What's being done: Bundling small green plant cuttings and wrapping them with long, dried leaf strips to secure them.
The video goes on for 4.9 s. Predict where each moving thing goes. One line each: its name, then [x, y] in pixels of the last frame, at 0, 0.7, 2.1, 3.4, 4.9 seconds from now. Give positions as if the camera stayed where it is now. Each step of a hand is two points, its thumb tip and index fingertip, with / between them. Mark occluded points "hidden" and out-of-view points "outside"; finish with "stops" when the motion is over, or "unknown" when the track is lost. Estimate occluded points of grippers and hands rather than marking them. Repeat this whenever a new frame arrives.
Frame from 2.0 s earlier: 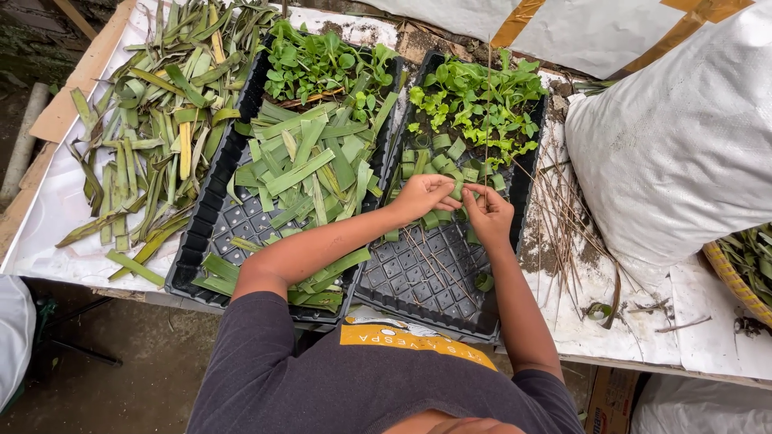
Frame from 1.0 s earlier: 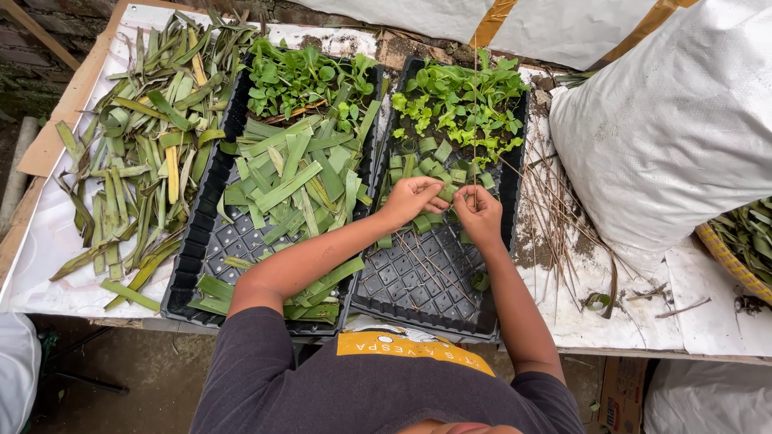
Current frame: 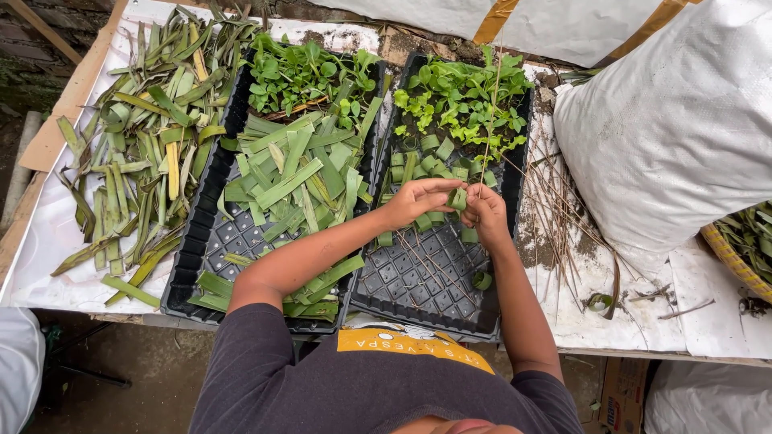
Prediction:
long thin dried stick: [491, 127] [484, 132] [473, 122] stops
left hand: [448, 197]/[462, 180] [438, 191]/[445, 178] [426, 188]/[434, 189] [292, 107]/[310, 92] [290, 131]/[296, 99]

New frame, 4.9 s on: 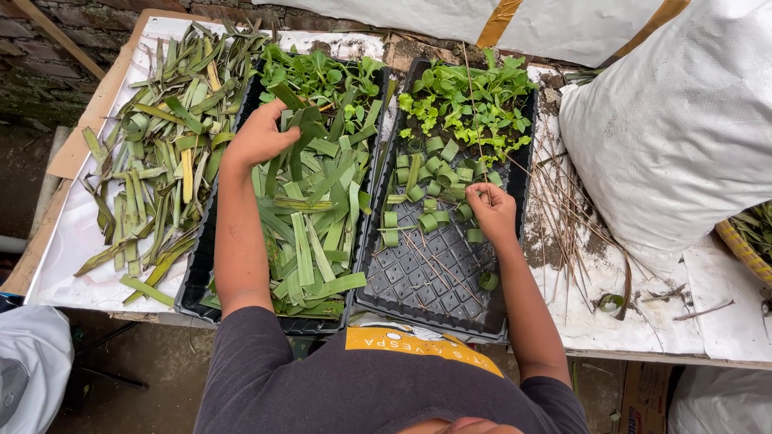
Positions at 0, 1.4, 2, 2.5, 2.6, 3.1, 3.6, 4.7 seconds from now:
long thin dried stick: [474, 121] [473, 121] [471, 123] [468, 121] [470, 123] [503, 147] [515, 162] [470, 160]
short green leaf strip: hidden hidden [339, 148] [374, 129] [397, 135] [454, 199] [460, 196] [438, 196]
left hand: [295, 135]/[300, 104] [304, 165]/[297, 139] [333, 162]/[336, 146] [380, 139]/[383, 134] [398, 145]/[401, 141] [453, 199]/[459, 206] [452, 201]/[463, 199] [439, 196]/[444, 194]
right hand: [468, 192]/[467, 190] [467, 192]/[466, 191] [467, 193]/[466, 191] [470, 190]/[466, 199] [463, 192]/[469, 211] [451, 199]/[476, 205] [474, 185]/[487, 190] [439, 204]/[458, 220]

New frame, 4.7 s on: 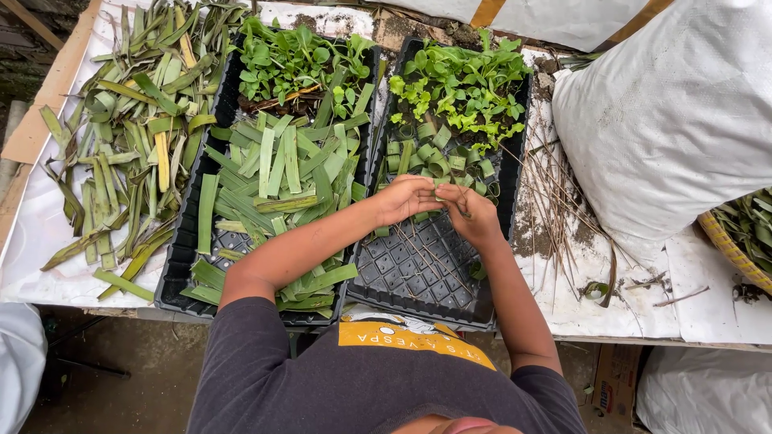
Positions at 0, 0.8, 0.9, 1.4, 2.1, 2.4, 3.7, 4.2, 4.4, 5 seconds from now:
long thin dried stick: [473, 151] [475, 160] [484, 155] [504, 139] [497, 144] [486, 137] [526, 105] [527, 107] [530, 108] [527, 173]
left hand: [437, 186]/[441, 184] [437, 172]/[444, 174] [432, 169]/[441, 166] [439, 173]/[453, 167] [433, 175]/[452, 177] [436, 181]/[455, 177] [441, 186]/[442, 176] [440, 189]/[441, 178] [444, 189]/[446, 181] [436, 179]/[434, 174]
right hand: [439, 195]/[459, 214] [432, 201]/[444, 208] [441, 194]/[463, 210] [444, 186]/[469, 202] [447, 186]/[471, 209] [450, 187]/[473, 212] [447, 186]/[479, 200] [449, 185]/[479, 199] [447, 186]/[480, 200] [493, 179]/[471, 180]

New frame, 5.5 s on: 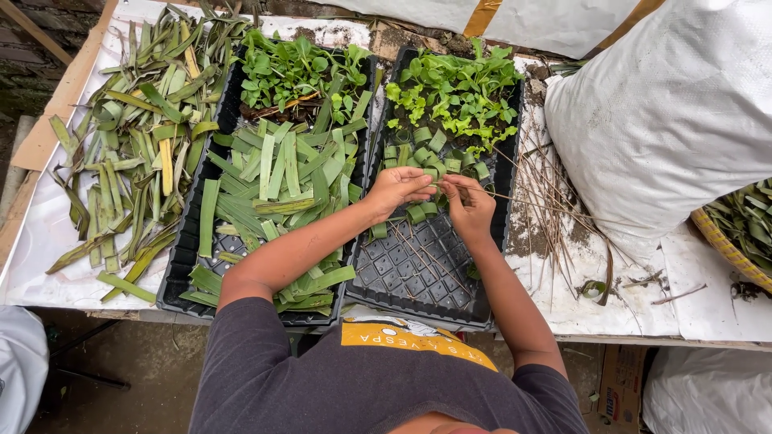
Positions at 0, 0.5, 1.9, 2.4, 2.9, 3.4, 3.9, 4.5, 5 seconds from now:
long thin dried stick: [525, 203] [511, 240] [507, 257] [514, 207] [527, 206] [531, 198] [532, 193] [529, 191] [527, 188]

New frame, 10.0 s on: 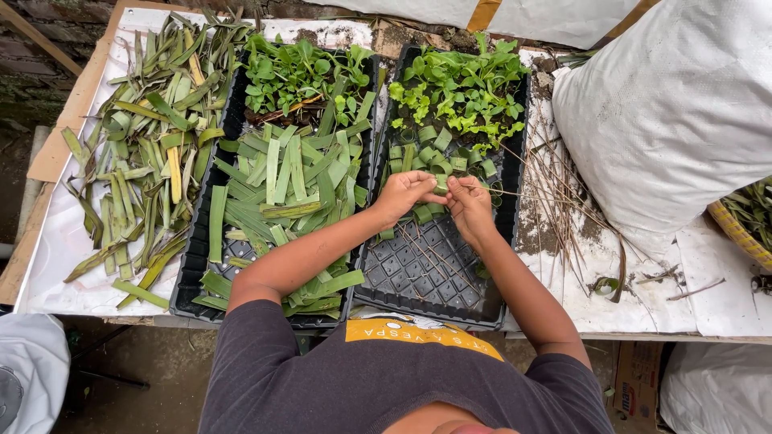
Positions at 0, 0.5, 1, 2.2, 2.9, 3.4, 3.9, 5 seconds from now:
long thin dried stick: [528, 197] [528, 196] [519, 222] [519, 156] [535, 153] [545, 174] [556, 170] [565, 178]
right hand: [454, 176]/[458, 181] [446, 183]/[458, 184] [437, 187]/[446, 193] [458, 177]/[454, 172] [469, 173]/[463, 186] [466, 181]/[461, 186] [470, 178]/[461, 177] [466, 181]/[467, 176]

